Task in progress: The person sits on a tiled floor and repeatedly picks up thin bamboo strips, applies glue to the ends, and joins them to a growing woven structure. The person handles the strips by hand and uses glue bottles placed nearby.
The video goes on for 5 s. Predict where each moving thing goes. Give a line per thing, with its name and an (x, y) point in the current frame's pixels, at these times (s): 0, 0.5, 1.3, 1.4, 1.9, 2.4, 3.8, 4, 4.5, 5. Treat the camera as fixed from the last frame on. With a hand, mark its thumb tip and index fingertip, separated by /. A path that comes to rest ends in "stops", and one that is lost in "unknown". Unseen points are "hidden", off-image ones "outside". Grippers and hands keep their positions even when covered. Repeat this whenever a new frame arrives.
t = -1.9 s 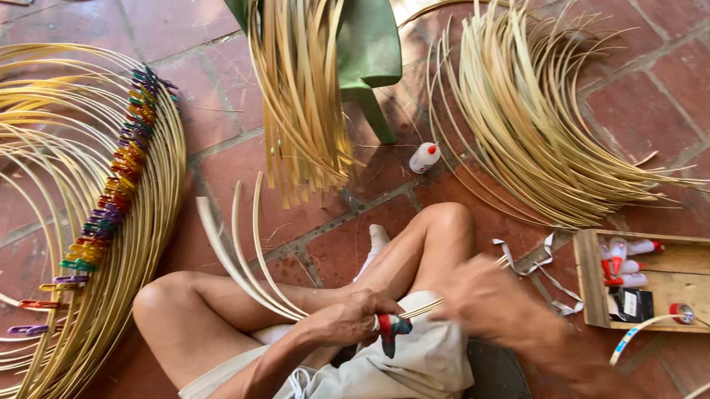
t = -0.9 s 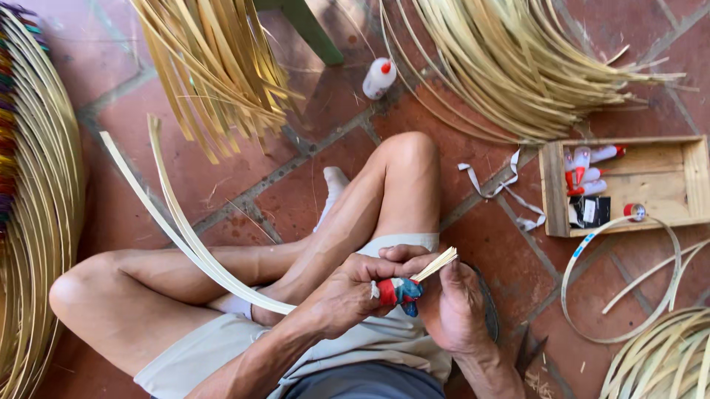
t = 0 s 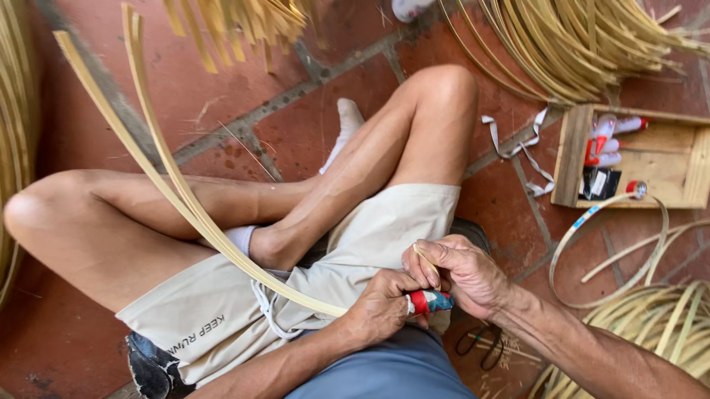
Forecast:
small bunch of bamboo strips: (238, 260) (202, 250) hidden hidden hidden hidden hidden hidden hidden hidden
small bunch of bamboo strips: hidden hidden (449, 24) (448, 16) (369, 46) (166, 123) (281, 221) (284, 228) (263, 240) (257, 241)
left hand: (429, 301)/(438, 303) (393, 213)/(420, 189) outside outside (267, 124)/(277, 83) (333, 196)/(347, 173) (452, 207)/(467, 202) (451, 213)/(469, 206) (433, 296)/(458, 289) (440, 315)/(449, 307)
right hand: (430, 243)/(440, 282) (493, 176)/(457, 182) (461, 48)/(475, 39) (467, 43)/(476, 38) (524, 17)/outside (374, 133)/(376, 102) (511, 157)/(555, 110) (568, 169)/(539, 130) (485, 224)/(466, 258) (462, 241)/(463, 274)

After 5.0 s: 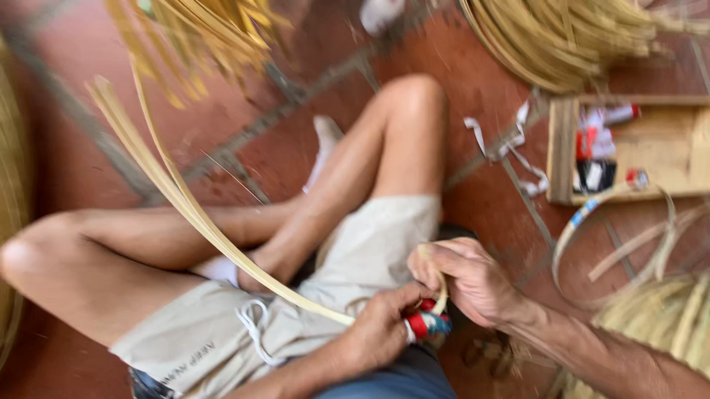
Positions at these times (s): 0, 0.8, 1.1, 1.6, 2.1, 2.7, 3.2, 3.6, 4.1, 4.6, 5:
small bunch of bamboo strips: (238, 260) outside hidden hidden hidden hidden hidden hidden hidden hidden hidden
small bunch of bamboo strips: hidden hidden hidden hidden outside outside outside (201, 163) (208, 221) (246, 249) (254, 261)
left hand: (428, 320)/(436, 311) outside outside (160, 100)/(177, 53) (217, 223)/(220, 186) (223, 206)/(217, 179) (234, 210)/(232, 180) (291, 253)/(295, 230) (365, 210)/(379, 209) (370, 241)/(398, 236) (421, 238)/(436, 236)
right hand: (439, 243)/(444, 276) (474, 83)/(478, 77) (468, 44)/(481, 18) (479, 24)/(480, 25) outside outside (428, 201)/(431, 193) (345, 171)/(315, 155) (407, 205)/(385, 181) (461, 176)/(510, 120) (462, 201)/(471, 161)

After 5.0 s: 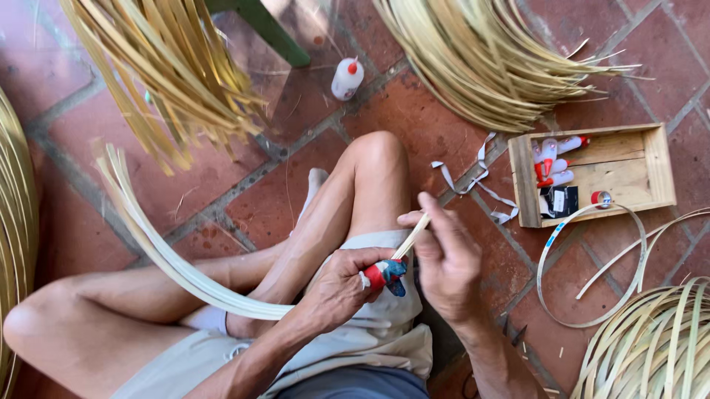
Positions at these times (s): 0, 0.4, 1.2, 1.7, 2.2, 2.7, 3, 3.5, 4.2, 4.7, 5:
small bunch of bamboo strips: (238, 306) (223, 305) (213, 300) (69, 118) hidden hidden hidden hidden hidden hidden hidden
small bunch of bamboo strips: hidden hidden hidden hidden hidden (399, 78) (402, 83) (465, 36) (494, 114) (238, 247) (232, 250)
left hand: (394, 272)/(409, 269) (394, 312)/(411, 307) (386, 318)/(391, 288) (287, 207)/(279, 189) (138, 102)/(175, 76) (197, 264)/(200, 238) (210, 277)/(207, 250) (224, 257)/(220, 231) (425, 246)/(396, 201) (227, 225)/(228, 221) (205, 238)/(216, 229)
right hand: (420, 236)/(423, 201) (428, 256)/(412, 287) (444, 217)/(436, 251) (431, 190)/(408, 194) (424, 106)/(436, 80) (411, 99)/(416, 91) (410, 79)/(410, 77) (472, 62)/(454, 63) (366, 229)/(368, 205) (355, 266)/(348, 255) (364, 269)/(367, 263)

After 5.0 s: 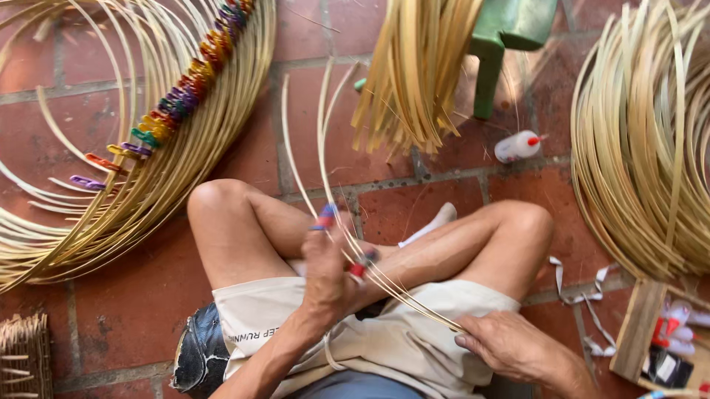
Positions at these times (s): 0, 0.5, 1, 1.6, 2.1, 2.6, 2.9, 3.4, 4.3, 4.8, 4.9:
small bunch of bamboo strips: (353, 249) (359, 295) (411, 287) (430, 297) (359, 303) (343, 288) (336, 289) (339, 283) (400, 16) hidden hidden
left hand: (345, 229)/(349, 225) (459, 340)/(502, 343) (486, 358)/(533, 368) (533, 369)/(581, 349) (467, 398)/(511, 369) outside/(508, 376) outside outside/(505, 383) (400, 126)/(402, 123) (386, 138)/(425, 116) (382, 146)/(424, 120)
right hand: (456, 338)/(458, 333) (604, 345)/(617, 293) (599, 374)/(682, 370) (628, 355)/(673, 352) (575, 382)/(528, 380) (558, 381)/(521, 393) outside (565, 374)/(530, 398) (554, 208)/(568, 204) (570, 216)/(567, 217) (572, 220)/(570, 217)

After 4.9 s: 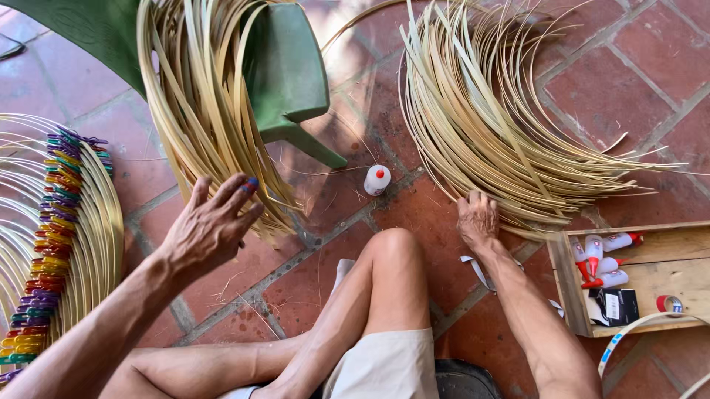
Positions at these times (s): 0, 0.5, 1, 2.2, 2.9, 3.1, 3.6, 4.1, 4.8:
small bunch of bamboo strips: hidden hidden hidden (593, 185) (336, 184) (185, 329) (253, 386) outside outside
left hand: (242, 238)/(266, 198) (225, 346)/(233, 317) (238, 348)/(237, 324) (246, 334)/(242, 312) (281, 366)/(273, 347) outside (368, 390)/(406, 385) outside/(451, 398) outside/(479, 396)
right hand: (464, 201)/(461, 199) (453, 189)/(460, 182) (455, 182)/(459, 192) (525, 329)/(504, 318) (369, 329)/(375, 306) (356, 336)/(358, 327) (424, 381)/(430, 361) (500, 353)/(489, 309) (493, 387)/(488, 360)

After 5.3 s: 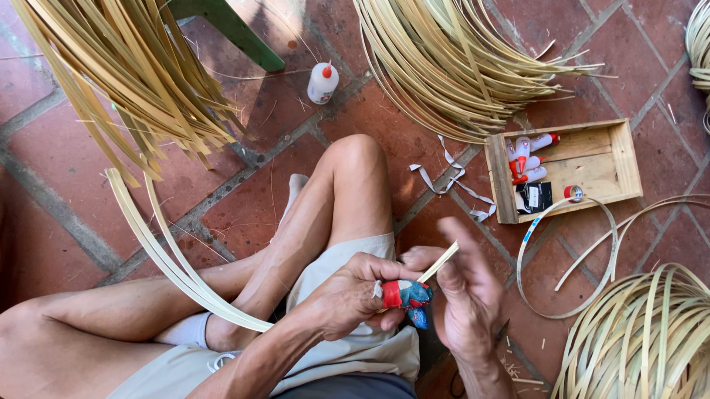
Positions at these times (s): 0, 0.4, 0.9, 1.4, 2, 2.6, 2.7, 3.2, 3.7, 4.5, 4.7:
small bunch of bamboo strips: (233, 314) (239, 324) (222, 321) (185, 340) outside hidden hidden hidden hidden hidden hidden
small bunch of bamboo strips: hidden hidden hidden hidden hidden hidden hidden (541, 30) (481, 41) (199, 306) (206, 319)
single thin bamboo strip: hidden hidden hidden hidden hidden hidden hidden hidden (392, 214) (354, 202) (354, 202)
left hand: (402, 291)/(428, 286) (412, 336)/(422, 336) (405, 383)/(425, 380) (376, 280)/(384, 258) (111, 108)/(113, 108) (107, 156)/(115, 115) (138, 176)/(135, 140) (204, 272)/(203, 243) (211, 276)/(210, 248) (331, 297)/(352, 296) (348, 299)/(379, 288)
right hand: (451, 269)/(444, 227) (438, 282)/(420, 310) (411, 314)/(421, 357) (434, 204)/(416, 228) (413, 141)/(417, 133) (419, 98)/(428, 99) (418, 90)/(428, 96) (505, 168)/(483, 168) (390, 246)/(382, 233) (361, 240)/(363, 193) (368, 247)/(362, 215)

